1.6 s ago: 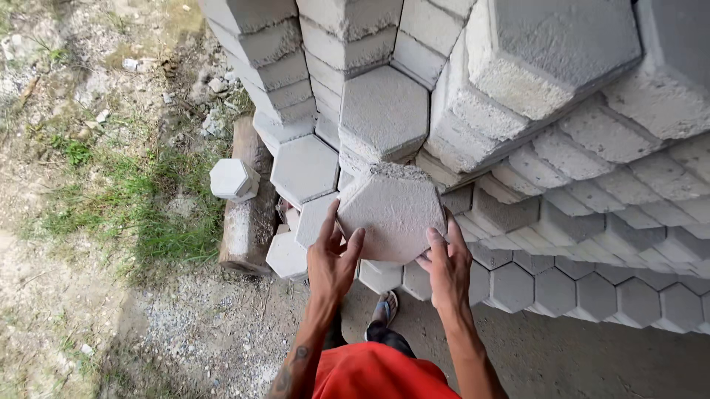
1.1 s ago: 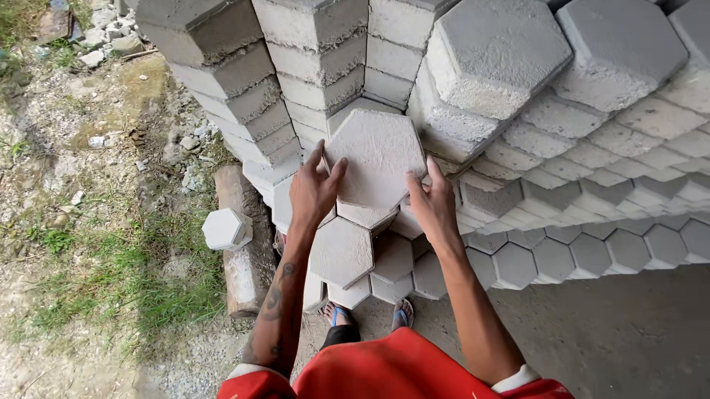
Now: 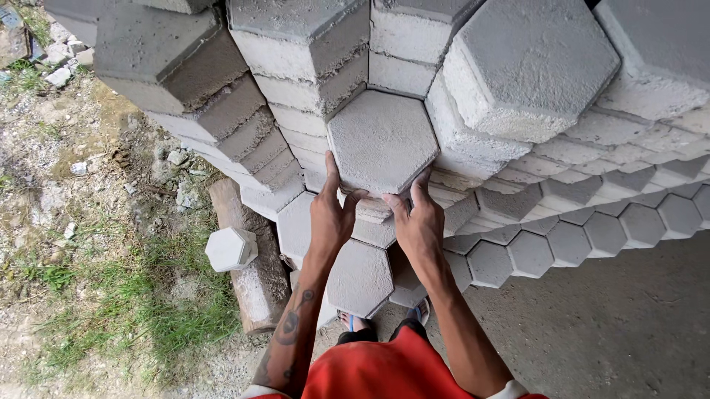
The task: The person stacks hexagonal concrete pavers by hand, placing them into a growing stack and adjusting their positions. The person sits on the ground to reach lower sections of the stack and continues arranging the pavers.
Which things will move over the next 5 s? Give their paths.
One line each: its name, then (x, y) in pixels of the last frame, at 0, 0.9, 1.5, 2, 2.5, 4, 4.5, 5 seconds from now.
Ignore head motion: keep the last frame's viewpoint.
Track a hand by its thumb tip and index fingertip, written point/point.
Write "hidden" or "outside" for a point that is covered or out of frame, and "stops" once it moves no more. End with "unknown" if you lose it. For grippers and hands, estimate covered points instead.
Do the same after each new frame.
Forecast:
grey hexagonal concrete paver: (406, 277) (406, 277) (406, 277) (408, 265) (414, 280) (453, 253) (411, 173) (405, 146)
left hand: (365, 193)/(330, 155) (402, 288)/(397, 267) (423, 323)/(418, 315) (415, 300)/(402, 296) (411, 300)/(394, 297) (410, 271)/(382, 237) (371, 182)/(335, 158) (383, 199)/(343, 156)
right hand: (386, 193)/(425, 168) (441, 270)/(438, 252) (443, 292)/(447, 286) (424, 270)/(430, 264) (435, 273)/(437, 258) (506, 274)/(514, 233) (461, 202)/(482, 168) (408, 206)/(450, 175)

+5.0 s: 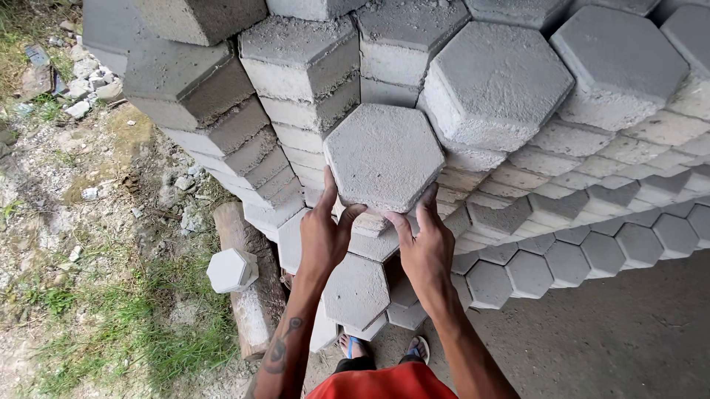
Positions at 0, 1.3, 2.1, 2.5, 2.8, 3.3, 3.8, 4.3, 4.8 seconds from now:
grey hexagonal concrete paver: (384, 156) hidden hidden hidden hidden hidden hidden (401, 167) hidden
grey hexagonal concrete paver: (404, 292) (404, 292) (404, 292) (409, 287) (411, 297) (417, 310) (464, 373) (473, 352) (419, 194)
left hand: (366, 206)/(330, 168) (413, 339)/(412, 330) (412, 339)/(408, 339) (404, 313)/(392, 313) (401, 317)/(386, 314) (405, 329)/(390, 325) (442, 390)/(419, 373) (406, 324)/(375, 290) (366, 178)/(338, 147)
right hand: (390, 213)/(428, 184) (446, 323)/(441, 312) (425, 290)/(431, 285) (423, 300)/(426, 299) (435, 311)/(438, 308) (426, 309)/(432, 300) (483, 373)/(486, 356) (493, 314)/(501, 270) (464, 197)/(489, 173)

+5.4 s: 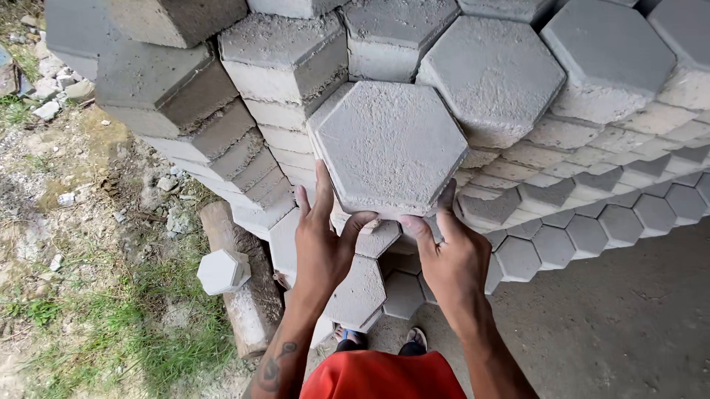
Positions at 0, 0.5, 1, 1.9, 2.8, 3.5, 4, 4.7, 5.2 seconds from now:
grey hexagonal concrete paver: (390, 146) (373, 117) (375, 133) hidden hidden (427, 136) stops
left hand: (376, 214)/(320, 163) (355, 179)/(301, 129) (332, 188)/(304, 153) (282, 335)/(283, 325) (325, 349)/(328, 338) (266, 306)/(271, 296) (251, 273)/(259, 262) (237, 283)/(245, 278) (228, 293)/(236, 285)
right hand: (408, 219)/(444, 188) (382, 184)/(419, 153) (388, 201)/(417, 169) (334, 307)/(340, 280) (340, 326)/(345, 296) (293, 275)/(309, 248) (280, 240)/(293, 217) (251, 233)/(259, 217) (239, 244)/(248, 226)

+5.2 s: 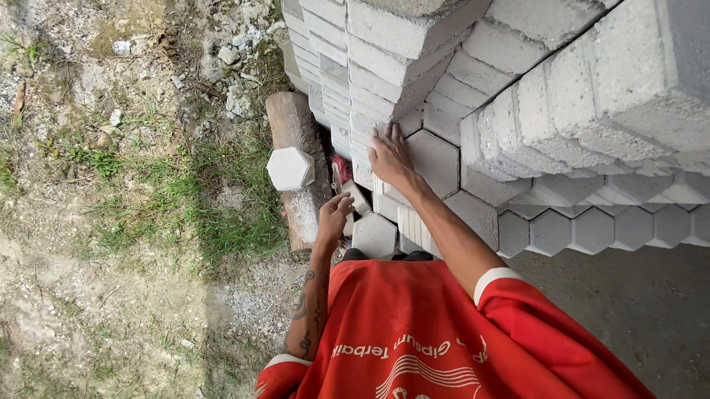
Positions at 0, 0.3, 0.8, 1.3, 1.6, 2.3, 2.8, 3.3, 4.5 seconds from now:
grey hexagonal concrete paver: (470, 222) (470, 222) (458, 230) (464, 249) (469, 254) (469, 231) (435, 169) (434, 140) (439, 135)
grey hexagonal concrete paver: hidden hidden hidden (486, 224) (486, 224) (486, 224) (486, 224) (486, 224) (451, 227)
left hand: (347, 198)/(350, 191) (363, 200)/(366, 194) (423, 242)/(422, 232) (428, 242)/(422, 229) (439, 247)/(427, 233) (442, 218)/(422, 199) (411, 153)/(398, 137) (403, 146)/(399, 150) (407, 241)/(406, 234)
right hand: (368, 149)/(375, 131) (443, 183)/(439, 169) (491, 228)/(493, 226) (502, 267)/(511, 255) (496, 262)/(504, 254) (495, 249)/(509, 239) (461, 187)/(477, 181) (454, 170)/(453, 168) (482, 234)/(487, 230)

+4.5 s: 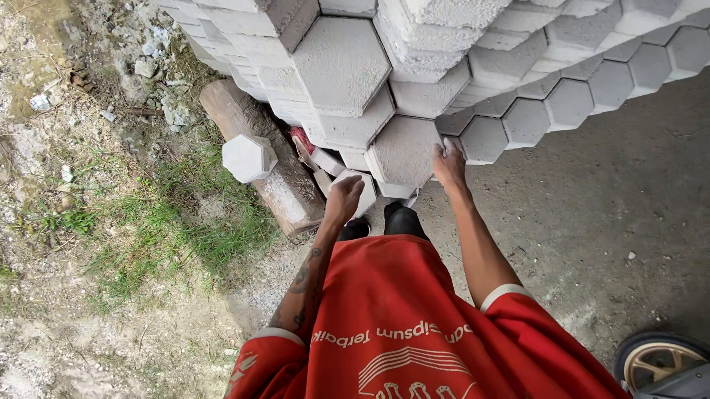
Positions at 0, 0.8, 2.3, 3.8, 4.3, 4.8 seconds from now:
grey hexagonal concrete paver: (405, 151) (411, 169) (343, 85) (345, 48) stops
grey hexagonal concrete paver: hidden hidden (397, 153) (397, 153) (406, 152) (403, 169)
left hand: (361, 181)/(362, 174) (386, 180)/(369, 157) (312, 99)/(289, 91) (354, 182)/(358, 174) (393, 188)/(372, 181) (382, 178)/(372, 165)
right hand: (438, 145)/(444, 139) (440, 172)/(453, 161) (385, 95)/(417, 77) (431, 145)/(429, 138) (425, 142)/(437, 139) (430, 168)/(444, 157)

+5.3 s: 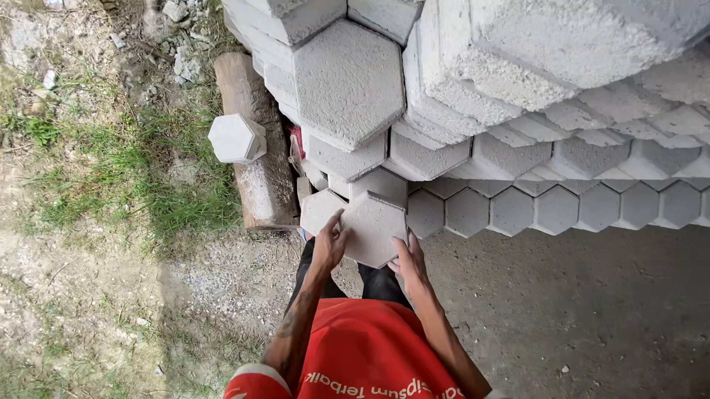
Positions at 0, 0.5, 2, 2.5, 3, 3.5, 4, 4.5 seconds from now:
grey hexagonal concrete paver: (374, 231) (354, 188) (363, 103) (362, 76) (361, 66) (328, 103) stops
grey hexagonal concrete paver: (383, 184) (383, 184) (383, 184) (383, 184) (383, 184) (383, 184) (379, 200) (372, 213)
left hand: (348, 230)/(343, 209) (293, 200)/(286, 165) (310, 167)/(275, 95) (314, 122)/(279, 57) (314, 133)/(277, 74) (341, 231)/(335, 215) (361, 223)/(347, 211) (351, 205)/(352, 194)
right hand: (394, 236)/(412, 230) (391, 219)/(415, 200) (335, 173)/(387, 155) (339, 128)/(385, 103) (344, 147)/(388, 121) (399, 240)/(405, 236) (398, 208)/(405, 206) (389, 231)/(403, 234)

